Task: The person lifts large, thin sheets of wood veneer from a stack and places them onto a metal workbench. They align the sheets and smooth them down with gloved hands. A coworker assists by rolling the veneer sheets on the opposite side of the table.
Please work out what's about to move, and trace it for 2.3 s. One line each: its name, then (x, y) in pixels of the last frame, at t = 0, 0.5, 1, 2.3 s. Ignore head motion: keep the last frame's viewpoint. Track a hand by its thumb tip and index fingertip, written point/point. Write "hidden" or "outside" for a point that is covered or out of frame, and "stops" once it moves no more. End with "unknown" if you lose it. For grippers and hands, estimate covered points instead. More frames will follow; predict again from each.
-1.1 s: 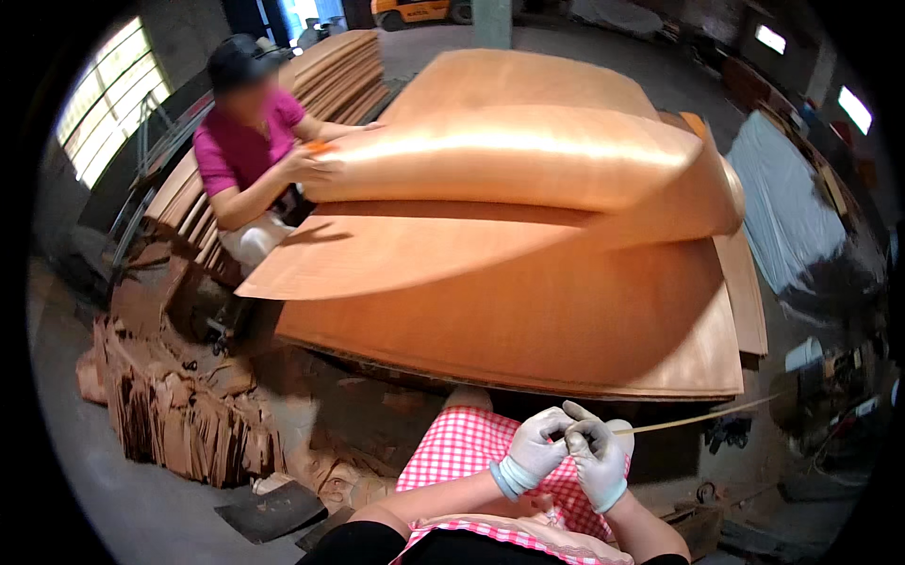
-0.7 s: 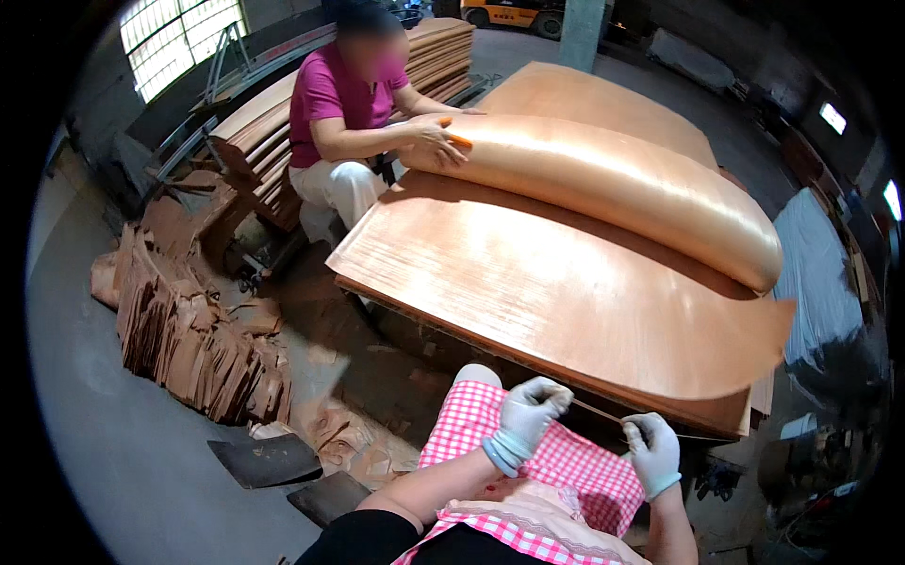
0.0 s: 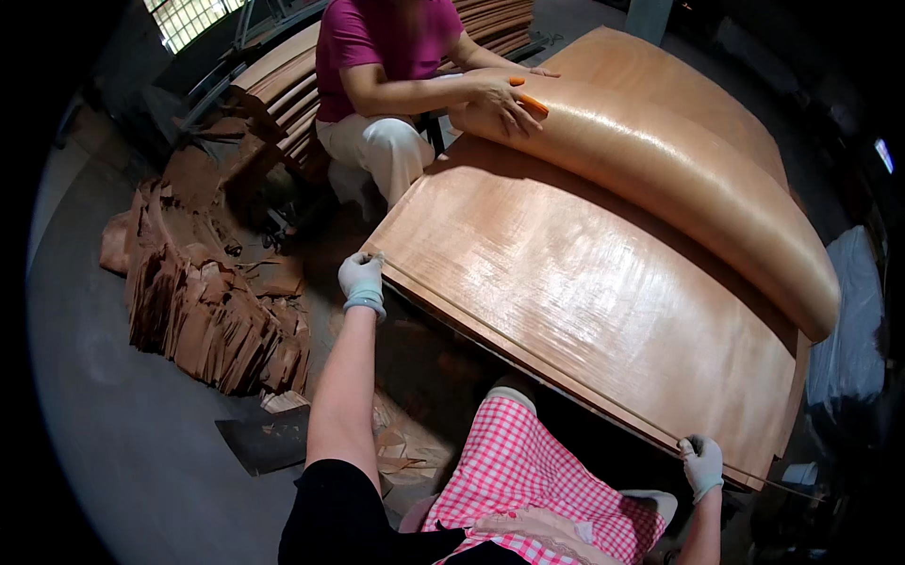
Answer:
long thin strip of brown veneer tape: (534, 362) (531, 366) (616, 418) (672, 455)
left hand: (380, 254)/(375, 259) (372, 256)/(360, 254) (502, 296)/(480, 262) (628, 420)/(635, 372)
right hand: (684, 444)/(686, 445) (677, 440)/(679, 442) (663, 440)/(672, 444) (749, 491)/(750, 493)

